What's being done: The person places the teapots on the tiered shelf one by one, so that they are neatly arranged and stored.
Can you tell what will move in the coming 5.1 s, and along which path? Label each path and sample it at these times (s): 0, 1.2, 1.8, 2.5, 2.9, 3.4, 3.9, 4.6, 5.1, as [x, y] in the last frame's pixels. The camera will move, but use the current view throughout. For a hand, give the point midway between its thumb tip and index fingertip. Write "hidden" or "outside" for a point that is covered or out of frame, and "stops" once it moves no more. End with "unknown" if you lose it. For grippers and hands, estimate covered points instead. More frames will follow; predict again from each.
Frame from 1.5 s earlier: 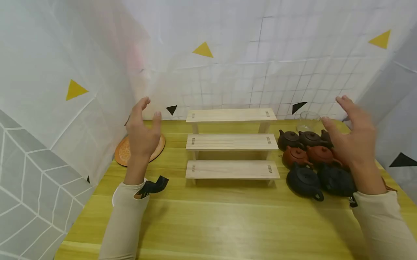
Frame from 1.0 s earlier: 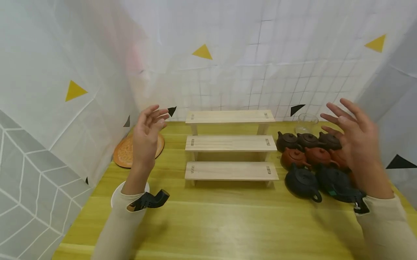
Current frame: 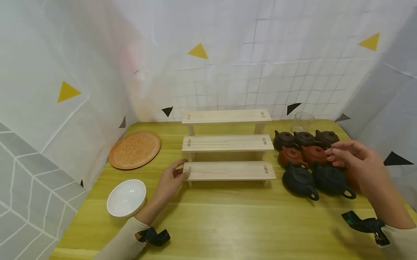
black clay teapot: [298, 181] [298, 181] [299, 182] [299, 182] [301, 181] [306, 171] [300, 158] [296, 141] [283, 131]
right hand: [335, 148] [320, 191] [317, 191] [319, 190] [322, 187] [330, 176] [327, 163] [326, 142] [312, 131]

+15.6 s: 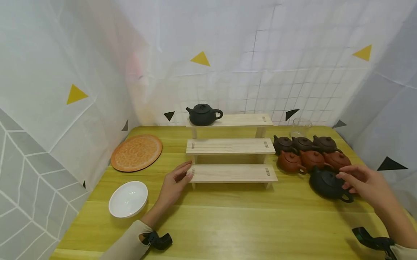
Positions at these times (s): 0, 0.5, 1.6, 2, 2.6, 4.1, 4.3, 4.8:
right hand: [343, 172] [351, 182] [351, 191] [348, 192] [351, 192] [350, 191] [349, 190] [348, 187]

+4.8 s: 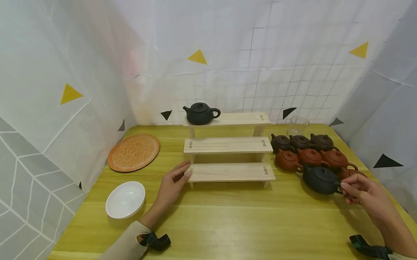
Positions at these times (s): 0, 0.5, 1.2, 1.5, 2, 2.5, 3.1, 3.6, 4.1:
black clay teapot: [321, 179] [321, 177] [321, 174] [320, 171] [312, 160] [298, 151] [283, 138] [274, 127] [262, 120]
right hand: [345, 184] [347, 182] [345, 178] [344, 175] [336, 163] [324, 152] [309, 138] [299, 127] [285, 119]

